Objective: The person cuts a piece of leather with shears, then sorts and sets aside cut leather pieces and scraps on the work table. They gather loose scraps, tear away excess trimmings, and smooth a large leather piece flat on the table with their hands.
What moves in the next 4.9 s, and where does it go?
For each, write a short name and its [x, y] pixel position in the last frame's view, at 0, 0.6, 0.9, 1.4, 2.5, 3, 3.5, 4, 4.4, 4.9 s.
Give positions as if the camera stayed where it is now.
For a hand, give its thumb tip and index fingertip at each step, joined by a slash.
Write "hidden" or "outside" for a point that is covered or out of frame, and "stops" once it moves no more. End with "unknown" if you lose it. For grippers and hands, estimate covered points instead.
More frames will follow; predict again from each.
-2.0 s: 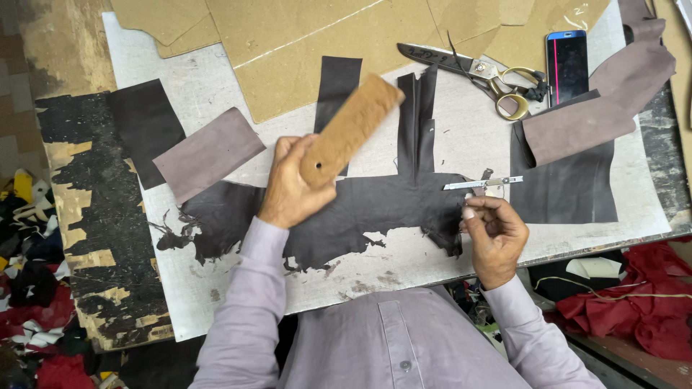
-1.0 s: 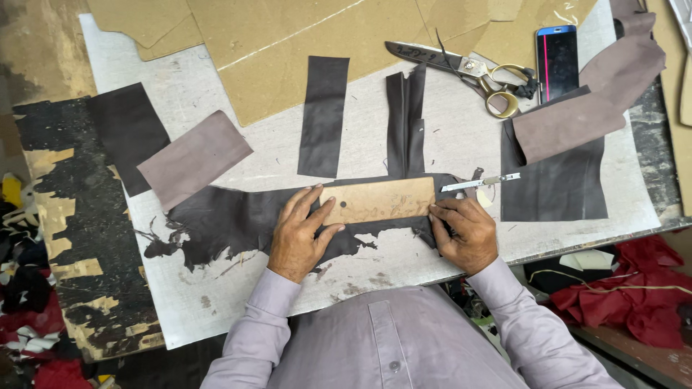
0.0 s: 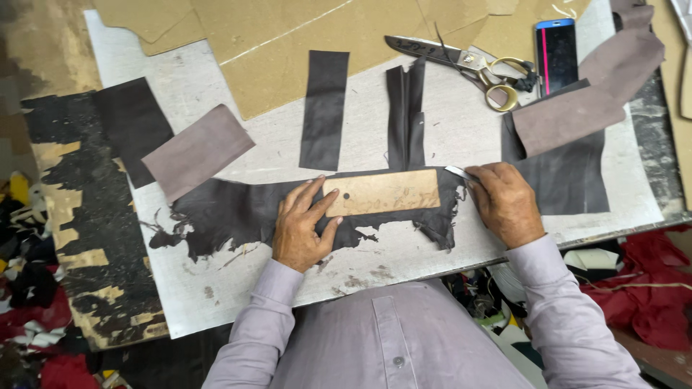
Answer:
rectangular cardboard template with hole: [381, 192] [380, 192] [381, 192] [382, 191] [381, 189] [402, 193] [395, 194] [384, 191] [381, 190] [379, 193]
slim metal utility knife: [463, 174] [474, 165] [460, 189] [467, 186] [480, 167] [441, 177] [450, 270] [317, 194] [316, 199] [329, 269]
left hand: [339, 220]/[337, 194] [335, 219]/[334, 192] [336, 219]/[335, 192] [340, 216]/[343, 196] [346, 219]/[358, 198] [372, 200]/[408, 179] [365, 186]/[396, 184] [337, 183]/[388, 180] stops
right hand: [471, 181]/[471, 167] [482, 171]/[483, 162] [437, 208]/[439, 188] [454, 209]/[468, 177] [482, 173]/[464, 160] [439, 185]/[443, 169] [448, 268]/[449, 253] [317, 203]/[319, 182] [314, 203]/[319, 183] [327, 269]/[326, 250]

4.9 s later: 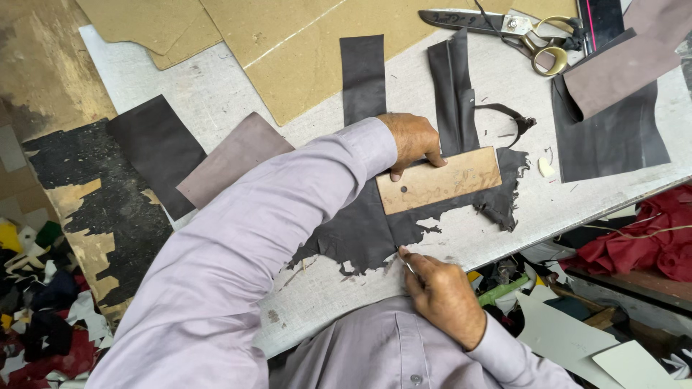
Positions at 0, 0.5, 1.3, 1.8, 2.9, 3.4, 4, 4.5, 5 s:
rectangular cardboard template with hole: [438, 179] [443, 177] [447, 179] [453, 176] [460, 174] [364, 72] stops
slim metal utility knife: [410, 268] [408, 205] hidden hidden hidden hidden [492, 188] [451, 232] [509, 185]
long ragged dark leather piece: [355, 232] [355, 232] [355, 232] [355, 232] [355, 232] [355, 232] [337, 223] [325, 225] [310, 219]
bunch of narrow dark leather strips: [453, 95] [453, 95] [453, 95] [453, 95] [453, 95] [453, 95] [453, 95] [453, 95] [431, 136]
ragged dark leather trimming: hidden hidden [493, 197] [474, 90] [529, 180] [507, 182] [473, 194] [469, 202] [463, 200]
left hand: [393, 175]/[446, 167] [393, 171]/[447, 164] [426, 184]/[448, 154] [434, 195]/[422, 150] [482, 178]/[482, 149] [390, 108]/[355, 65] [417, 216]/[409, 212] [413, 215]/[402, 219] [414, 134]/[417, 129]
right hand: [406, 268]/[401, 248] [419, 220]/[395, 210] [492, 227]/[511, 184] [472, 100]/[474, 90] [527, 187]/[528, 171] [521, 190]/[518, 175] [490, 204]/[482, 189] [451, 249]/[436, 219] [482, 197]/[503, 180]

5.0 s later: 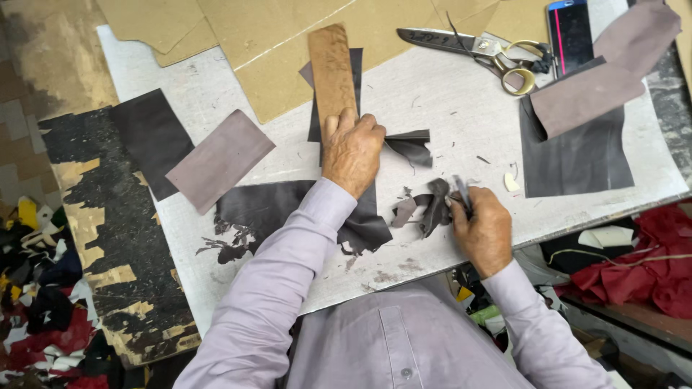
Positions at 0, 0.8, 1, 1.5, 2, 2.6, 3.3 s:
slim metal utility knife: [464, 194] [462, 262] [414, 176] [431, 158] stops
long ragged dark leather piece: [276, 211] [302, 212] [311, 210] [286, 243] [354, 203] [356, 206] [289, 227]
left hand: [378, 141]/[381, 136] [266, 229]/[227, 209] [261, 227]/[247, 212] [295, 281]/[263, 223] [298, 211]/[284, 208] [300, 209]/[287, 211] [289, 235]/[273, 223]
right hand: [443, 205]/[463, 191] [467, 292]/[457, 259] [419, 180]/[422, 172] [273, 239]/[270, 227] [419, 200]/[427, 184] [412, 192]/[429, 195] [294, 225]/[283, 217]

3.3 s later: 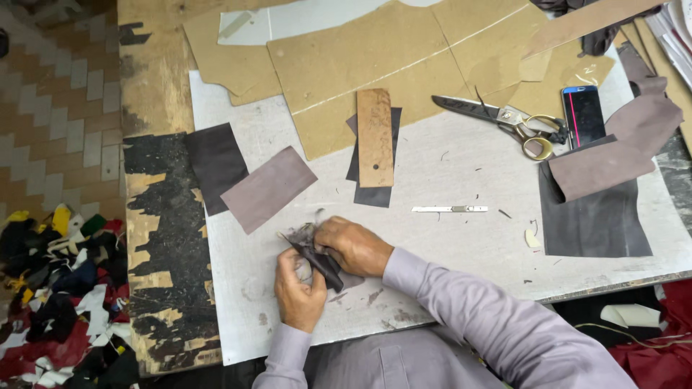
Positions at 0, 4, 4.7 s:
large wrinkled dark leather piece: hidden outside [401, 192]
left hand: [318, 264]/[306, 251] [339, 246]/[320, 243] [384, 232]/[368, 215]
right hand: [326, 254]/[318, 246] outside [463, 222]/[473, 186]

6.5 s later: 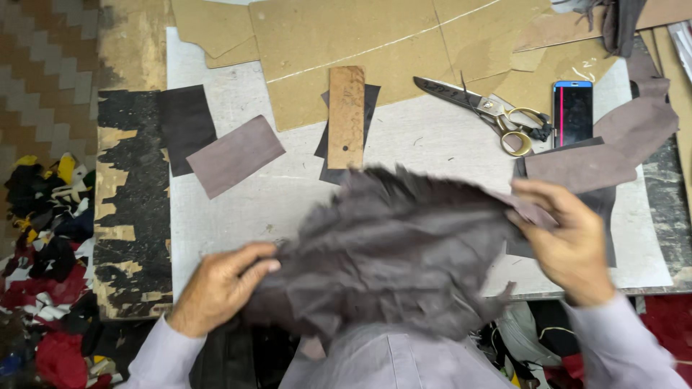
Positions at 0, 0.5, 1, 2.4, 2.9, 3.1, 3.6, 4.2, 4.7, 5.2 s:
large wrinkled dark leather piece: [384, 254] [328, 204] [323, 221] [302, 218] [302, 218] [324, 218] [350, 217] [357, 213] [354, 207] [341, 196]
left hand: [278, 266]/[278, 245] [244, 260]/[196, 241] [229, 263]/[208, 241] [325, 259]/[287, 209] [313, 266]/[287, 215] [317, 270]/[291, 213] [349, 224]/[342, 182] [368, 222]/[351, 179] [376, 234]/[352, 180] [370, 240]/[343, 181]
right hand: [514, 227]/[518, 189] [440, 234]/[445, 213] [438, 276]/[435, 254] [298, 261]/[305, 192] [305, 261]/[318, 203] [353, 230]/[387, 179] [352, 250]/[395, 179] [355, 151]/[369, 129] [357, 132]/[385, 128] [305, 230]/[342, 169]

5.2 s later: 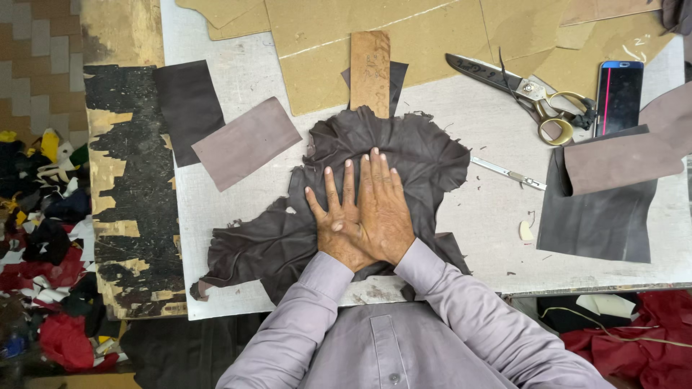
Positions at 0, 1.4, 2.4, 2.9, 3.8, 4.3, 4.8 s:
large wrinkled dark leather piece: [368, 189] [364, 208] [364, 208] [364, 208] [360, 208] stops
mauve square leather piece: [621, 161] [629, 159] [374, 197] [379, 199] stops
left hand: [394, 233]/[366, 171] [379, 217]/[314, 151] [339, 210]/[337, 172] [383, 210]/[377, 166] [396, 226]/[377, 163] stops
right hand: [329, 226]/[367, 159] [593, 186]/[616, 179] [377, 232]/[379, 190] [380, 233]/[390, 185] [409, 136]/[431, 124] [408, 235]/[413, 204] [417, 235]/[453, 186]

